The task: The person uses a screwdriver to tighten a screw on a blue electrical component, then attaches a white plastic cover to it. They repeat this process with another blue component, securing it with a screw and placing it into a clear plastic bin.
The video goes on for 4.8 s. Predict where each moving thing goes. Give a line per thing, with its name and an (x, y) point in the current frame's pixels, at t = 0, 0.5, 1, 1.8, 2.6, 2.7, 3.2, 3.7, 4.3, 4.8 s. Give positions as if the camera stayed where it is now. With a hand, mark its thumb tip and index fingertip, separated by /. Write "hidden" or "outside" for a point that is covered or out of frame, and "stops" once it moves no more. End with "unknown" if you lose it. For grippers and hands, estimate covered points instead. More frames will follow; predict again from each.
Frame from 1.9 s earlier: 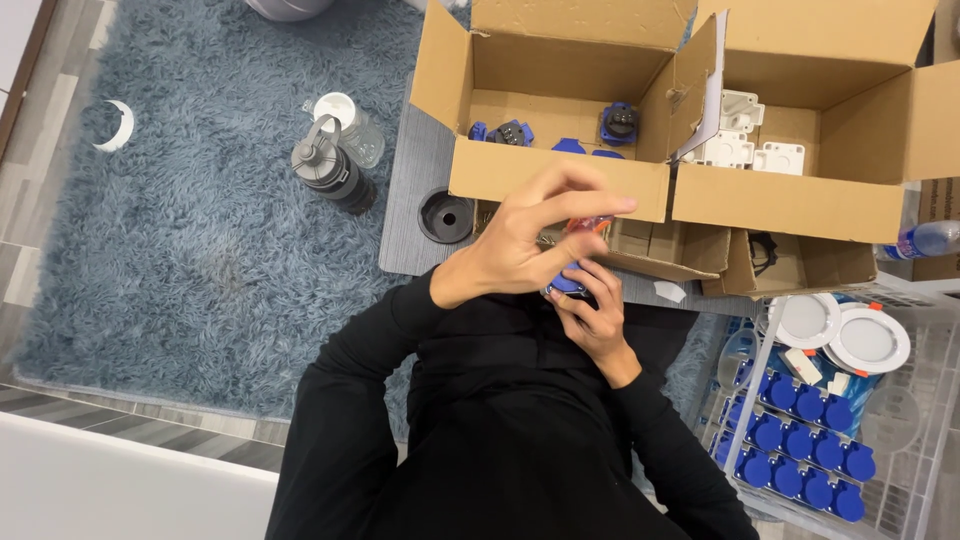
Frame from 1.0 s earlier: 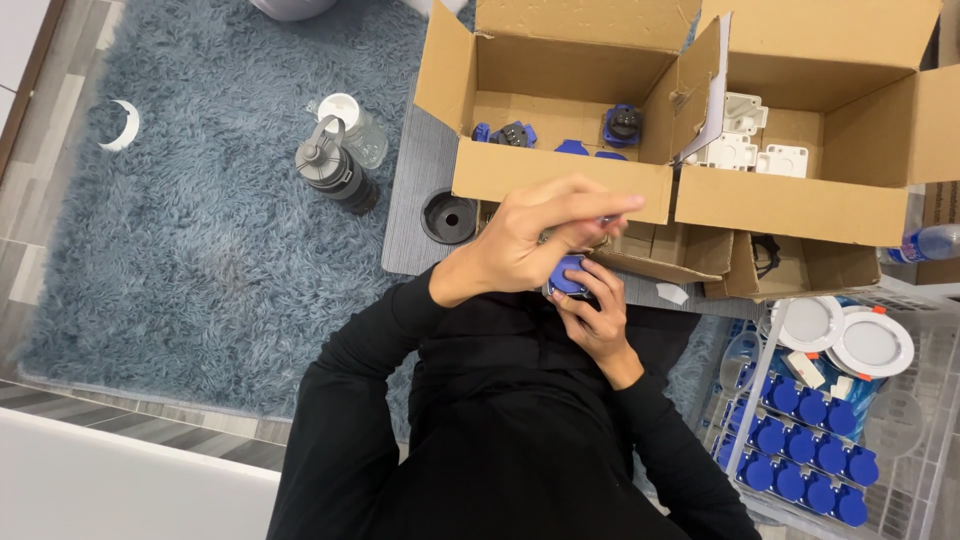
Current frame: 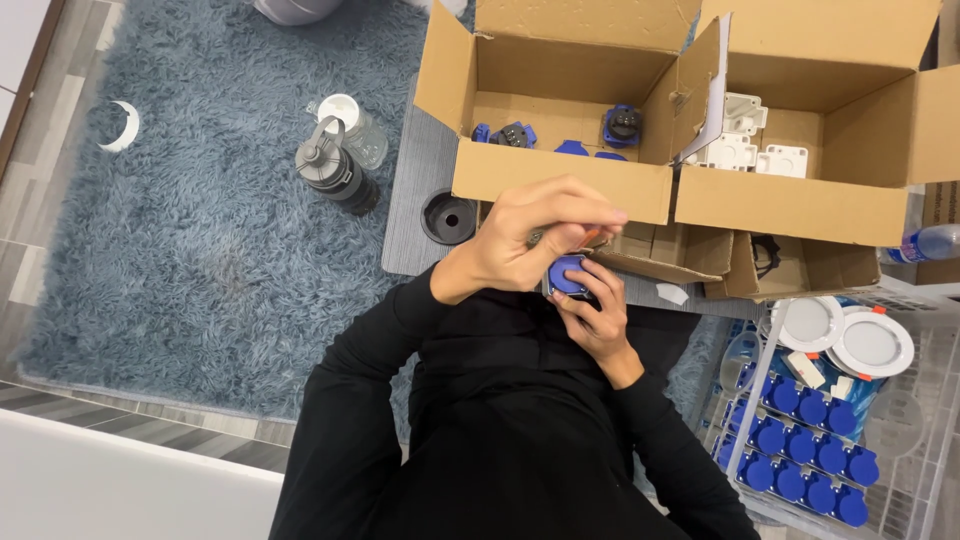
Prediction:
screwdriver with clear orange handle: (591, 239) (588, 232) (579, 226) (577, 222) (579, 222) (582, 219) (582, 225) stops
left hand: (586, 225)/(624, 217) (593, 229)/(622, 204) (612, 240)/(620, 196) (606, 236)/(619, 183) (612, 240)/(621, 188) (606, 226)/(626, 185) (599, 224)/(626, 192) (590, 217)/(629, 197) (611, 251)/(633, 205) (611, 241)/(630, 200)

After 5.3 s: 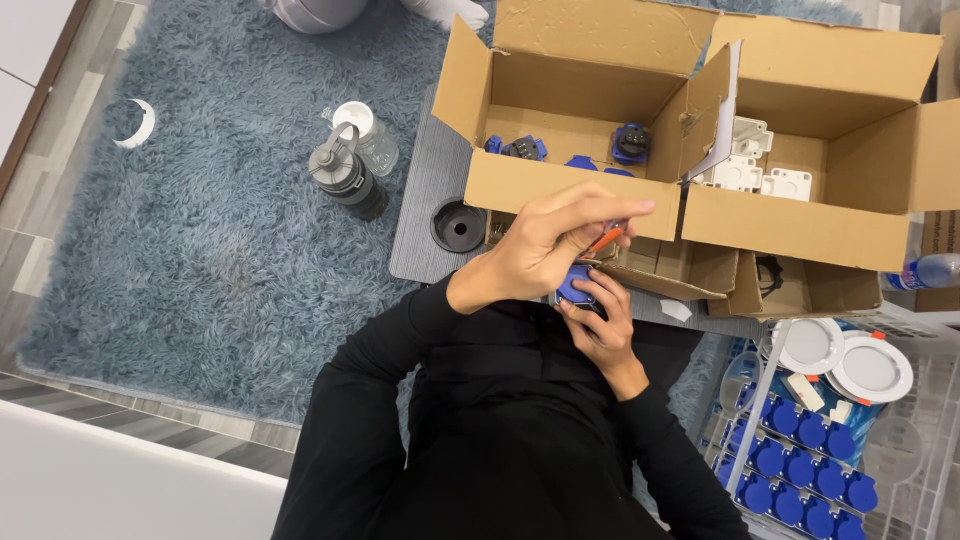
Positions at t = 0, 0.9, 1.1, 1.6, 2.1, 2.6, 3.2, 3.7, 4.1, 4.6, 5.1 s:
left hand: (599, 219)/(644, 205) (599, 226)/(639, 209) (624, 250)/(642, 208) (602, 226)/(642, 205) (623, 264)/(642, 210) (625, 254)/(643, 210) (607, 239)/(642, 221) (628, 269)/(647, 221) (629, 268)/(649, 218) (620, 244)/(647, 208) (606, 231)/(648, 213)

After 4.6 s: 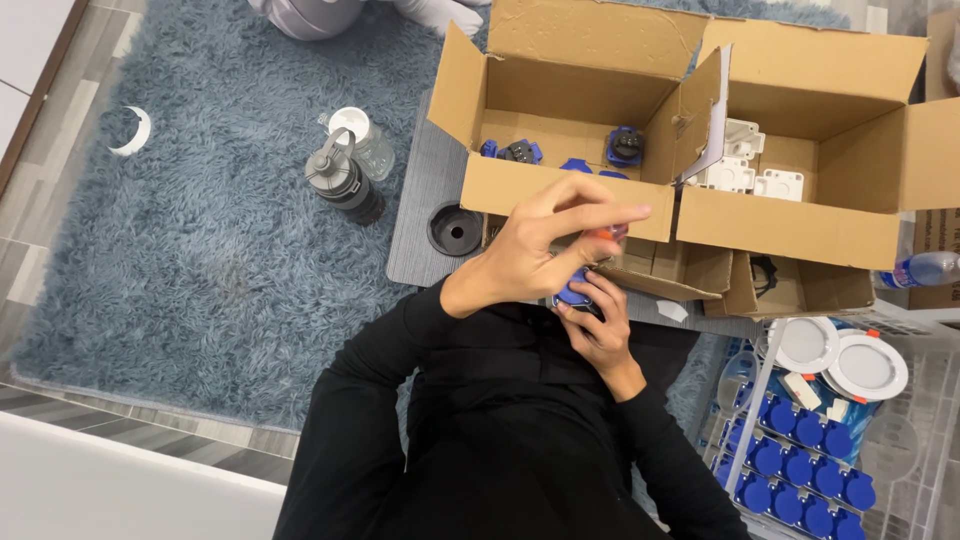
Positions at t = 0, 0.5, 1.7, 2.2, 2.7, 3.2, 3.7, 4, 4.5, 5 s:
screwdriver with clear orange handle: (598, 237) (604, 248) (593, 253) (601, 243) (607, 255) (595, 249) (603, 247) (600, 248) (603, 250) (595, 251)
left hand: (616, 244)/(642, 208) (601, 232)/(643, 213) (623, 275)/(639, 227) (606, 244)/(637, 212) (602, 244)/(642, 225) (617, 267)/(636, 218) (616, 249)/(642, 219) (618, 258)/(637, 219) (597, 234)/(637, 217) (619, 266)/(636, 222)

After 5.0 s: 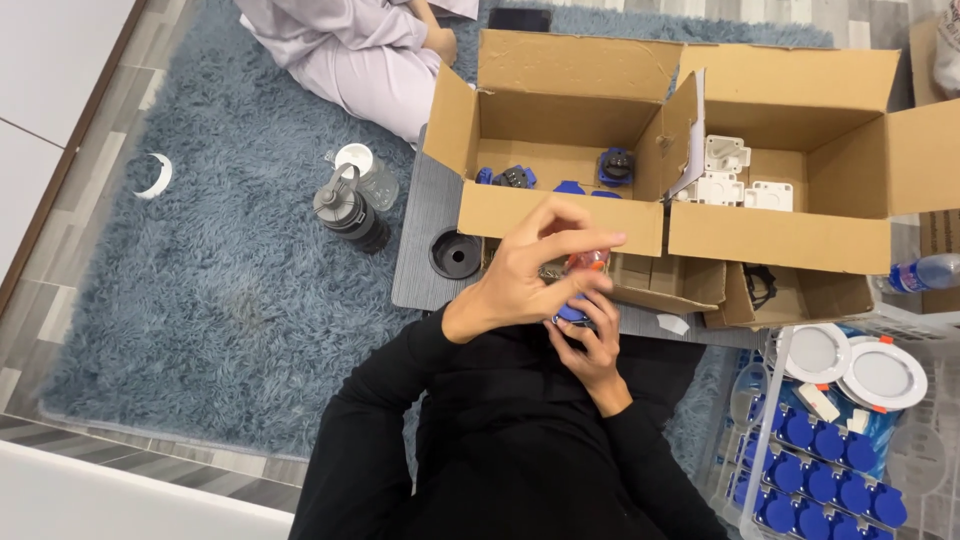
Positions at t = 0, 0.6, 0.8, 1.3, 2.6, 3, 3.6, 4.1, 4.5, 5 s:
left hand: (606, 278)/(618, 236) (589, 255)/(622, 234) (600, 261)/(621, 231) (604, 285)/(613, 238) (580, 256)/(612, 231) (590, 266)/(613, 234) (576, 251)/(607, 227) (593, 271)/(599, 230) (596, 271)/(602, 227) (575, 255)/(601, 224)

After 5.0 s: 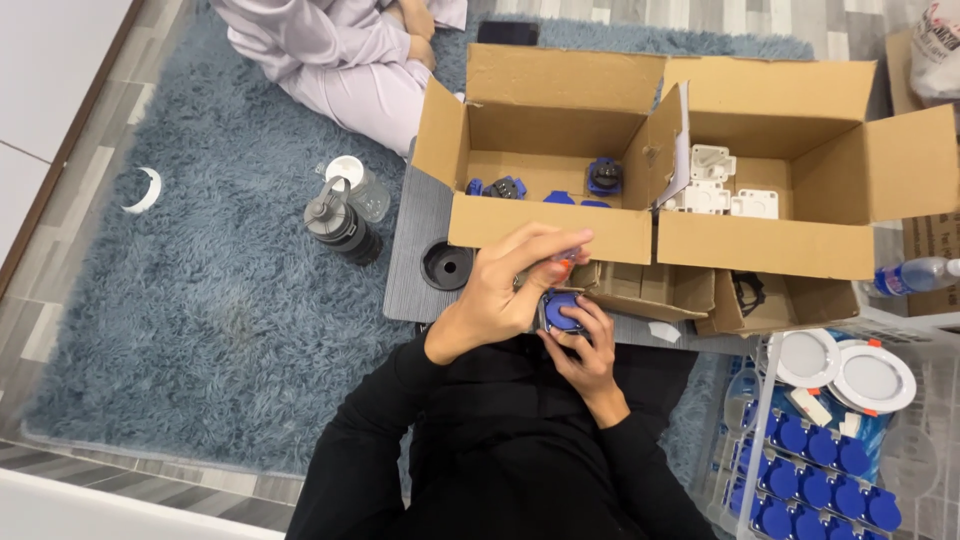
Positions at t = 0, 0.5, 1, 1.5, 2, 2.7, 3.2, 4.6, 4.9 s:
screwdriver with clear orange handle: (562, 266) (568, 262) (566, 267) (586, 263) (568, 266) (582, 270) (573, 272) (579, 270) (580, 267)
left hand: (567, 266)/(592, 235) (574, 263)/(596, 233) (590, 274)/(593, 233) (587, 264)/(612, 237) (592, 281)/(598, 236) (586, 268)/(612, 241) (602, 274)/(606, 233) (594, 276)/(605, 239) (577, 266)/(604, 238)

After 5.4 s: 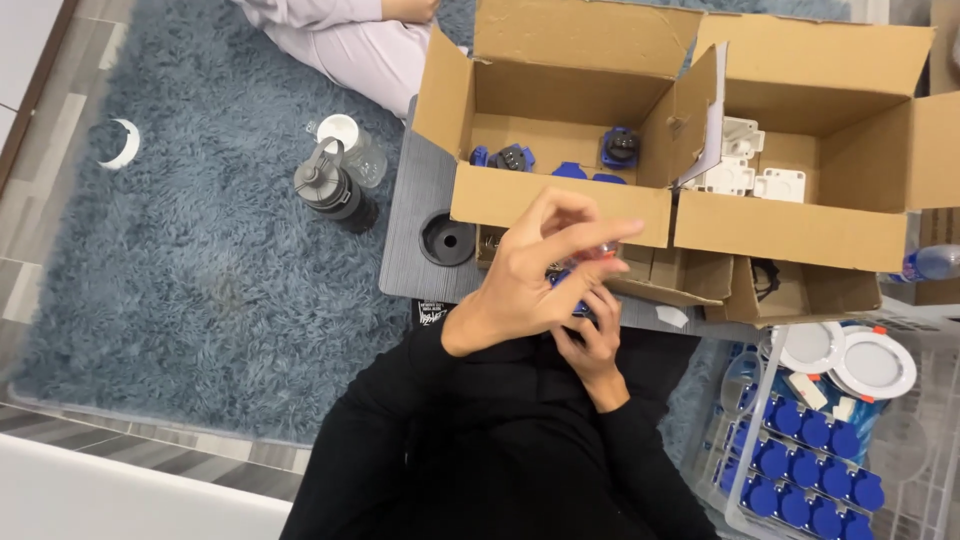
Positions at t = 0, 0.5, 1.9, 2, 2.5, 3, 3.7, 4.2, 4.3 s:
screwdriver with clear orange handle: (594, 256) (583, 241) (606, 254) (605, 251) (589, 242) (591, 248) (603, 241) (600, 255) (595, 257)
left hand: (625, 260)/(637, 222) (593, 248)/(617, 202) (620, 262)/(638, 224) (612, 253)/(636, 223) (619, 255)/(624, 213) (597, 244)/(627, 219) (610, 247)/(633, 208) (611, 254)/(634, 222) (623, 266)/(627, 220)

